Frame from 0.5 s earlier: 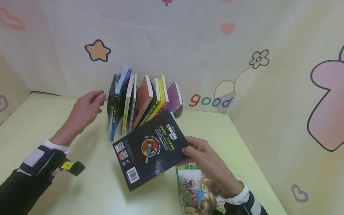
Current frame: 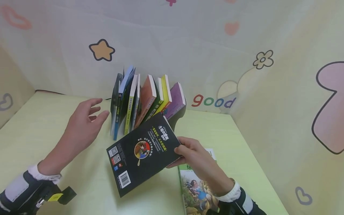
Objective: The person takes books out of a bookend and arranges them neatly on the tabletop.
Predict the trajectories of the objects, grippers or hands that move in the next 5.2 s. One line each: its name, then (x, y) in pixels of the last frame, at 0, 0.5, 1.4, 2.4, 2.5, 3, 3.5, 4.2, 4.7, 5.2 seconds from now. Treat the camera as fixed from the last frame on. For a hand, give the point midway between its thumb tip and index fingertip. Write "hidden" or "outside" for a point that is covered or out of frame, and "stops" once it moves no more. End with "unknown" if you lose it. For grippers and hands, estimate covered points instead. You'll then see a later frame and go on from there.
black Sherlock Holmes book: (144, 154) (137, 155) (133, 152) (132, 149) (131, 148) (128, 141) (127, 148) (120, 157) (114, 166) (117, 177)
left hand: (112, 105) (136, 140) (144, 156) (132, 150) (132, 148) (130, 141) (129, 137) (119, 141) (114, 149) (118, 159)
right hand: (172, 142) (162, 141) (152, 139) (145, 136) (145, 135) (145, 129) (149, 130) (179, 118) (192, 103) (189, 101)

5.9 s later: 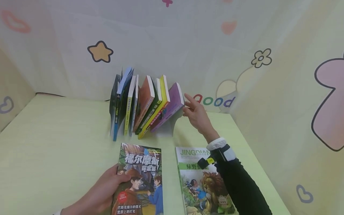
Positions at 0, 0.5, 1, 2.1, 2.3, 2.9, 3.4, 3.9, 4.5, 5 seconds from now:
black Sherlock Holmes book: (139, 182) (153, 178) (156, 177) (154, 180) stops
left hand: (136, 164) (149, 160) (152, 160) (144, 168) (142, 170) (142, 170) (141, 173) (141, 171) (135, 155) (112, 104)

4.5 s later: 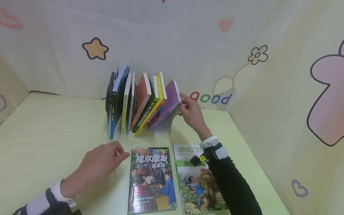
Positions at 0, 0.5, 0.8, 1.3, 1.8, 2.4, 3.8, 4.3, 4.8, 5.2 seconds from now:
blue book with cartoon rabbit: (117, 102) (117, 102) (117, 102) (117, 102) (117, 102) (117, 100) (115, 104) (108, 110) (98, 123) (92, 128)
left hand: (132, 153) (108, 102) (112, 87) (115, 84) (122, 81) (126, 86) (120, 104) (108, 120) (92, 138) (83, 142)

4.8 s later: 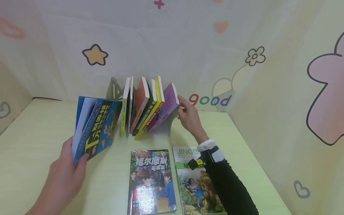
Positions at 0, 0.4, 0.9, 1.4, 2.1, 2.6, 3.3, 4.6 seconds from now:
blue book with cartoon rabbit: (98, 127) (92, 131) (78, 143) (74, 158) (102, 158) (115, 156) (133, 164) (137, 176)
left hand: (92, 141) (83, 145) (62, 156) (56, 168) (78, 160) (91, 151) (113, 152) (114, 161)
right hand: (180, 102) (180, 102) (180, 101) (180, 101) (186, 106) (165, 123) (151, 141) (150, 161)

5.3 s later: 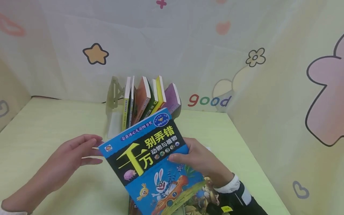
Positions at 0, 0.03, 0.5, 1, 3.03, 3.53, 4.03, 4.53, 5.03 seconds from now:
blue book with cartoon rabbit: (152, 165) (154, 164) (179, 154) (203, 146) hidden (224, 156) (210, 165) (207, 173) (206, 176)
left hand: (108, 136) (109, 135) (108, 117) (107, 97) (117, 93) stops
right hand: (168, 148) (170, 147) (192, 139) (215, 134) unknown

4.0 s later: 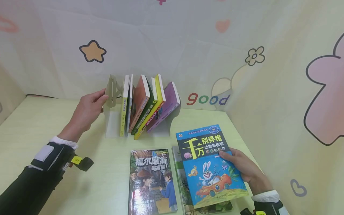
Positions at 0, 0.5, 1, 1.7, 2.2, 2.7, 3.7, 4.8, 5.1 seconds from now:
blue book with cartoon rabbit: (210, 165) (206, 172) (205, 175) (204, 178) stops
right hand: (216, 149) (211, 156) (210, 159) (213, 163) (213, 164) (214, 159) (208, 107) (174, 101) (171, 99)

